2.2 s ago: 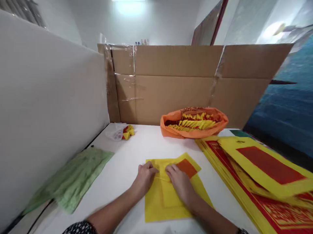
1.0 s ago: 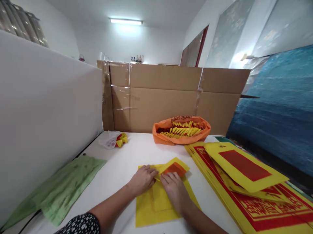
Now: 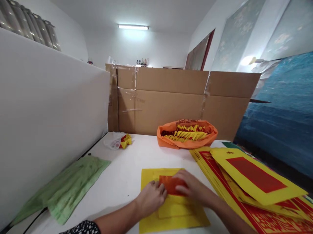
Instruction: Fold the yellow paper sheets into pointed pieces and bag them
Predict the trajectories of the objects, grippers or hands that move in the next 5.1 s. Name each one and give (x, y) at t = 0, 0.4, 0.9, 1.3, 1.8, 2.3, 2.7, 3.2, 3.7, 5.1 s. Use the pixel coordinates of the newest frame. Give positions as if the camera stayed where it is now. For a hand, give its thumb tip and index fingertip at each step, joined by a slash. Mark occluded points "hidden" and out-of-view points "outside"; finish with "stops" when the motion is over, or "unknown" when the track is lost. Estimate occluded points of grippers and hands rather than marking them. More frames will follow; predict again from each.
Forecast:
yellow paper sheet with red-orange patch: (171, 185) (173, 179) (173, 177) (173, 177) (174, 178) (176, 179) (176, 176) (172, 173) (170, 178) (169, 180)
left hand: (164, 196)/(163, 194) (159, 187)/(159, 191) (156, 180)/(160, 177) (156, 181)/(163, 184) (161, 190)/(164, 187) (173, 211)/(170, 186) (181, 210)/(185, 191) (163, 177)/(171, 171) (164, 179)/(167, 177) (165, 178)/(169, 177)
right hand: (179, 185)/(174, 180) (175, 190)/(172, 194) (173, 179)/(172, 178) (172, 178)/(167, 180) (172, 180)/(168, 180) (184, 203)/(181, 193) (188, 168)/(186, 167) (185, 178)/(180, 175) (180, 176)/(173, 172) (173, 192)/(169, 176)

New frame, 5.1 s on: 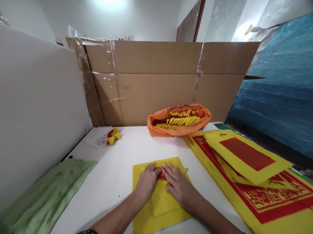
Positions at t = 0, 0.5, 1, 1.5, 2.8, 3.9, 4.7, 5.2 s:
yellow paper sheet with red-orange patch: (162, 174) (160, 174) (169, 161) (159, 174) (161, 174) (162, 174) (161, 173) (159, 174)
left hand: (158, 173)/(162, 170) (160, 167)/(161, 165) (164, 160)/(165, 162) (161, 190)/(167, 174) (160, 177)/(155, 176) (155, 172)/(159, 166) (165, 212)/(160, 162) (157, 183)/(150, 155)
right hand: (166, 186)/(162, 169) (167, 209)/(158, 181) (182, 172)/(180, 158) (169, 194)/(162, 192) (170, 191)/(162, 179) (162, 209)/(159, 190) (161, 160)/(156, 154) (155, 164)/(155, 159)

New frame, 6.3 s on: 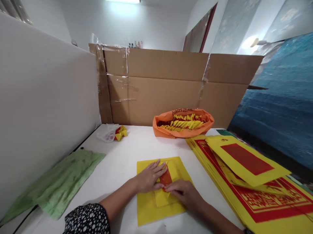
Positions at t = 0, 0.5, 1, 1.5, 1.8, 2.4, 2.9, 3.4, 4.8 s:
yellow paper sheet with red-orange patch: (166, 178) (164, 174) (167, 172) (166, 172) (166, 172) (165, 171) (164, 164) (167, 163) (162, 160)
left hand: (164, 188)/(169, 168) (163, 175)/(162, 176) (163, 173)/(160, 173) (163, 173)/(160, 174) (162, 174)/(160, 174) (161, 171)/(165, 161) (159, 155)/(162, 160) (164, 162)/(166, 164) (159, 156)/(158, 157)
right hand: (170, 190)/(165, 192) (168, 178)/(165, 177) (160, 209)/(161, 183) (159, 206)/(160, 184) (159, 205)/(160, 185) (164, 201)/(163, 180) (168, 168)/(172, 174) (169, 170)/(170, 165) (168, 165)/(171, 171)

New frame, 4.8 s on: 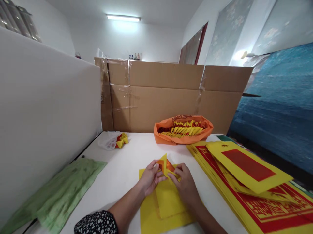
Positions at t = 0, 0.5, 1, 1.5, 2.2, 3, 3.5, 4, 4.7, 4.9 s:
yellow paper sheet with red-orange patch: (247, 164) (247, 164) (247, 164) (247, 164) (247, 164) hidden hidden (197, 152) (166, 192) (166, 191)
left hand: (162, 163)/(161, 164) (166, 174)/(160, 163) unknown
right hand: (171, 172)/(175, 179) (168, 176)/(172, 167) unknown

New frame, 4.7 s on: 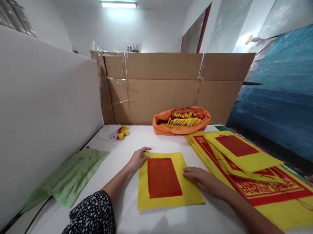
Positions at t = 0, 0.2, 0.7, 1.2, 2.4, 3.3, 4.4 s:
yellow paper sheet with red-orange patch: (164, 177) (164, 176) (165, 148) (165, 175) (165, 174) (164, 172) (166, 166)
left hand: (151, 157)/(152, 150) (151, 155)/(151, 149) (147, 141)/(148, 140) (146, 198)/(157, 192) (157, 196)/(162, 189) (156, 195)/(162, 191) (171, 184)/(176, 171)
right hand: (192, 179)/(182, 174) (191, 188)/(183, 169) (194, 143)/(192, 140) (198, 186)/(190, 185) (197, 199)/(191, 196) (194, 199)/(190, 192) (184, 158)/(186, 161)

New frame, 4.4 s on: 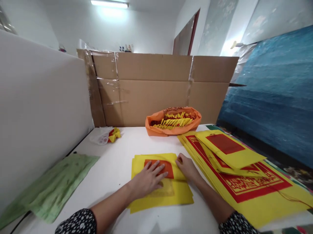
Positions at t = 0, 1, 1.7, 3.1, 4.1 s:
left hand: (164, 188)/(169, 174) (164, 176)/(168, 165) (164, 178)/(167, 166) (145, 179)/(152, 168) (149, 187)/(153, 182)
right hand: (177, 160)/(179, 163) (179, 160)/(180, 161) (169, 179)/(162, 170) (177, 193)/(178, 174) (160, 184)/(151, 178)

